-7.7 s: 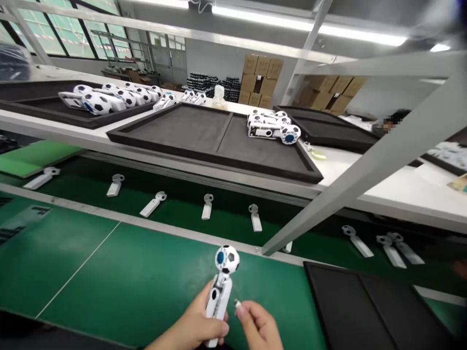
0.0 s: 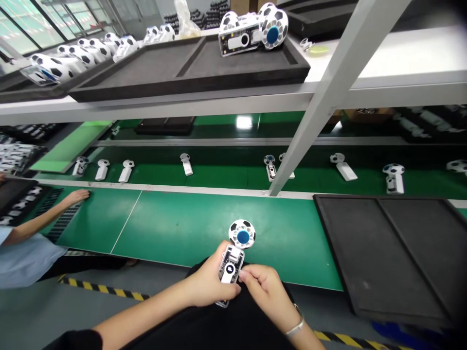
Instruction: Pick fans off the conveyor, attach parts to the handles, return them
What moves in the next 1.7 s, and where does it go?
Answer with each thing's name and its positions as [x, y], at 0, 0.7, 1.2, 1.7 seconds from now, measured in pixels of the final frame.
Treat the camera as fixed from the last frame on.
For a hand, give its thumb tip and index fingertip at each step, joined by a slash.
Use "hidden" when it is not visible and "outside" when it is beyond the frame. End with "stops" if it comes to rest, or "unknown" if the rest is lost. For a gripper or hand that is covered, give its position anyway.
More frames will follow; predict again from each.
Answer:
soccer-ball handheld fan: [234, 258] [216, 217] [230, 161] [230, 161]
soccer-ball handheld fan: [186, 164] [186, 164] [194, 156] [219, 185]
white charging cable: [241, 274] [291, 256] hidden hidden
left hand: [235, 289]/[237, 251] [224, 223]/[219, 216] [202, 162]/[198, 162] [223, 222]/[228, 216]
right hand: [238, 270]/[245, 291] [295, 254]/[293, 266] unknown

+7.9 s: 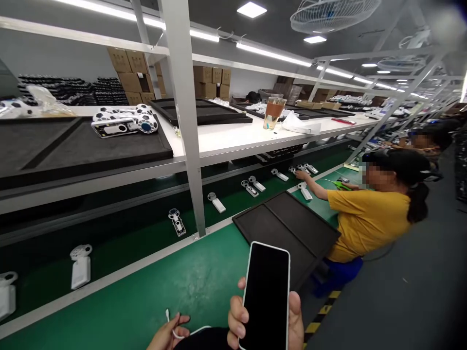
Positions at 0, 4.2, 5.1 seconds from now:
soccer-ball handheld fan: [80, 265] [80, 265] [164, 273]
white charging cable: hidden [189, 284] [189, 314]

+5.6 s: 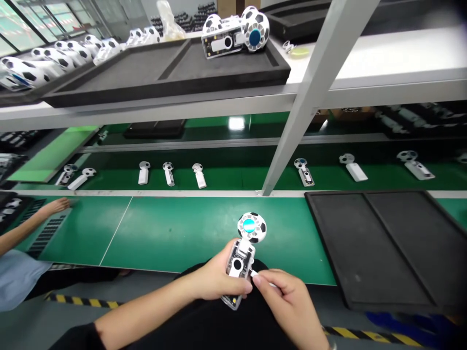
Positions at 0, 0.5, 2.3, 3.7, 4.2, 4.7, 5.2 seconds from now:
soccer-ball handheld fan: [243, 258] [250, 267] [257, 156] stops
soccer-ball handheld fan: [199, 175] [199, 175] [223, 188] [235, 221] [256, 154] stops
soccer-ball handheld fan: [169, 173] [169, 173] [169, 173] [169, 173] [205, 166] [221, 193] [242, 239]
white charging cable: [255, 275] [258, 283] [252, 220] [296, 240] [283, 244] [268, 248] [253, 253]
left hand: [251, 292]/[248, 252] [253, 297]/[249, 266] [225, 202]/[229, 197] [245, 242]/[240, 231] [220, 169]/[215, 168] [226, 196]/[225, 196] [252, 265]/[249, 237]
right hand: [254, 277]/[251, 292] [257, 281]/[265, 304] [249, 219]/[247, 230] [285, 246]/[279, 255] unknown

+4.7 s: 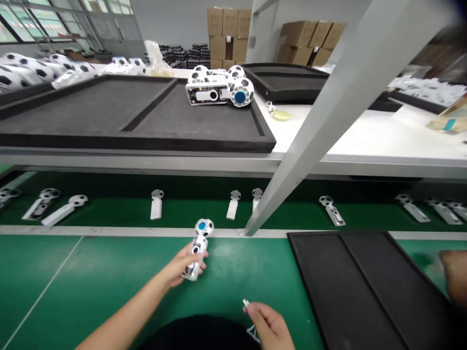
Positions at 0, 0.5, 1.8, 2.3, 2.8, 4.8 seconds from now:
soccer-ball handheld fan: [198, 249] outside [202, 278] [217, 194] stops
soccer-ball handheld fan: [156, 204] [156, 204] [156, 204] [178, 198] [190, 297] [206, 224]
white charging cable: outside outside [316, 341] hidden hidden hidden
left hand: [204, 252]/[202, 247] outside/[228, 327] [214, 283]/[209, 271] [187, 200]/[182, 199] [202, 297]/[212, 280] [207, 225]/[206, 225]

